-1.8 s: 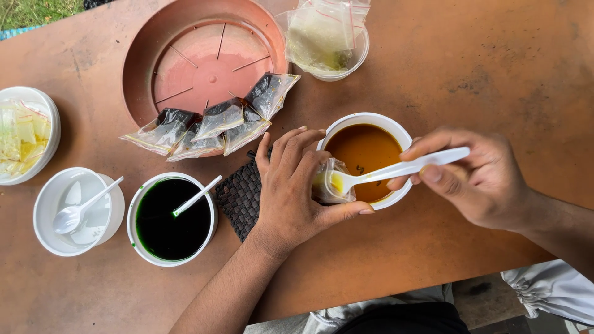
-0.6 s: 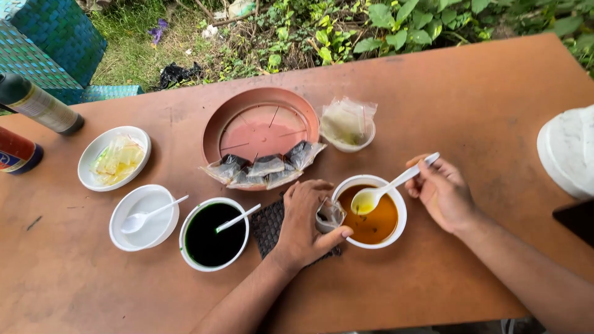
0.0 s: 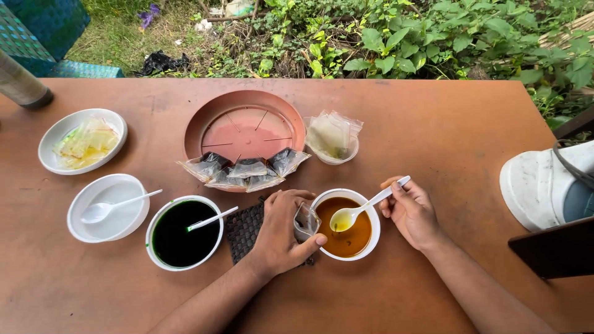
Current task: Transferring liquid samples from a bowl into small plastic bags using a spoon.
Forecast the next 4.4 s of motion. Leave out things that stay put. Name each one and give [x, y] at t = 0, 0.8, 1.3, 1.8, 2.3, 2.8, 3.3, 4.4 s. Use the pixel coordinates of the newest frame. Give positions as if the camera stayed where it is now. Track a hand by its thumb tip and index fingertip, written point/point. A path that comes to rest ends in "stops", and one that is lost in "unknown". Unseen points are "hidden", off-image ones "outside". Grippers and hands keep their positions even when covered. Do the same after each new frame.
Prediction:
white plastic spoon: [370, 202] [376, 199] [368, 203] [372, 200] [371, 207] [367, 215] [364, 216] [369, 199]
small clear zip bag: [306, 223] [305, 222] [314, 224] [316, 227] [316, 231] [314, 236] [312, 229] [312, 226]
left hand: [324, 237]/[309, 211] [331, 246]/[300, 196] [341, 262]/[308, 208] [342, 252]/[312, 209] [342, 251]/[313, 213] [341, 252]/[314, 217] [340, 251]/[311, 209] [336, 255]/[311, 210]
right hand: [394, 185]/[385, 188] [395, 180]/[390, 186] [383, 177]/[379, 185] [385, 175]/[379, 187] [383, 182]/[376, 194] [381, 192]/[369, 199] [382, 192]/[370, 198] [396, 174]/[383, 179]

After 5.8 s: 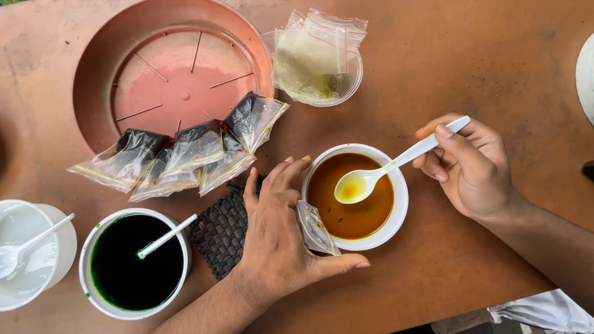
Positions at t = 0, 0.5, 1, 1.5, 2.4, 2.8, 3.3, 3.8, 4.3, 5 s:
white plastic spoon: [401, 161] [398, 167] [405, 175] [409, 185] [402, 178] [415, 174] [406, 195] [395, 239] [425, 196] [394, 174]
white bowl of amber liquid: [355, 197] [362, 197] [365, 199] [367, 198] [365, 196] [364, 196] [364, 196] [364, 196] [364, 196] [359, 201]
left hand: [367, 265]/[305, 190] [364, 251]/[313, 202] [361, 252]/[316, 206] [362, 252]/[315, 206] [357, 249]/[312, 205] [360, 262]/[318, 203] [366, 262]/[319, 202] [365, 264]/[318, 204] [354, 254]/[317, 209] [365, 254]/[311, 197]
right hand: [440, 128]/[419, 137] [432, 138]/[412, 148] [435, 143]/[420, 153] [434, 151]/[418, 162] [439, 142]/[417, 151] [462, 140]/[434, 144] [455, 174]/[426, 173] [424, 246]/[399, 234] [495, 178]/[465, 178] [429, 145]/[407, 152]

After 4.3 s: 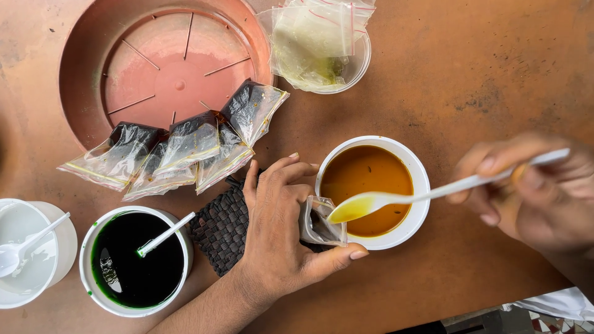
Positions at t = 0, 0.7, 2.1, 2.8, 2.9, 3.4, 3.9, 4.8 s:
white plastic spoon: [440, 192] [405, 166] [422, 194] [399, 187] [401, 182] [432, 175] [418, 231] [425, 159]
small clear zip bag: [323, 222] [329, 222] [331, 237] [328, 231] [327, 231] [329, 226] [336, 233] [295, 230]
white bowl of amber liquid: [371, 192] [367, 197] [382, 205] [370, 197] stops
left hand: [362, 255]/[321, 206] [373, 254]/[315, 193] [370, 257]/[320, 208] [371, 254]/[318, 200] [370, 259]/[317, 205] [369, 260]/[318, 205] [374, 261]/[324, 207] [333, 271]/[296, 205]
right hand: [522, 173]/[487, 173] [445, 134]/[419, 142] [442, 167]/[426, 171] [432, 160]/[405, 167] [439, 153]/[411, 159] [492, 142]/[457, 141] [455, 233]/[430, 217] [463, 129]/[440, 141]

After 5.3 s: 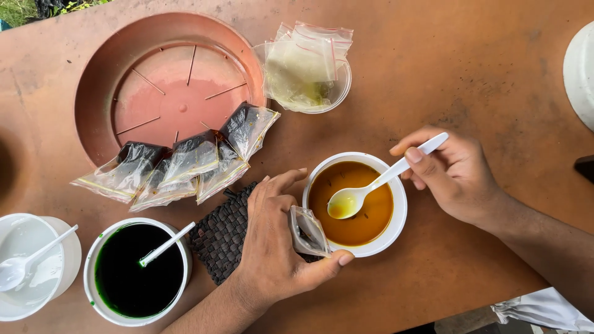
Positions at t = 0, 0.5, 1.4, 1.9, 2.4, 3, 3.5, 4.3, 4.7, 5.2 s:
white plastic spoon: [387, 175] [383, 179] [420, 188] [405, 205] [392, 221] [390, 210] [397, 199] [391, 215] [372, 234] [374, 243]
small clear zip bag: [308, 232] [317, 231] [323, 242] [322, 246] [321, 245] [314, 240] [314, 239] [318, 230] stops
left hand: [351, 256]/[299, 210] [360, 257]/[306, 201] [360, 263]/[310, 213] [358, 263]/[310, 214] [362, 260]/[309, 214] [357, 267]/[309, 206] [352, 265]/[309, 212] [360, 260]/[306, 208] stops
right hand: [411, 151]/[396, 154] [407, 157]/[394, 162] [438, 167]/[425, 172] [414, 194]/[408, 195] [411, 216]/[405, 222] [414, 195]/[399, 204] [429, 184]/[414, 192] [419, 207]/[405, 205] [394, 241]/[387, 227] [392, 246]/[377, 244]

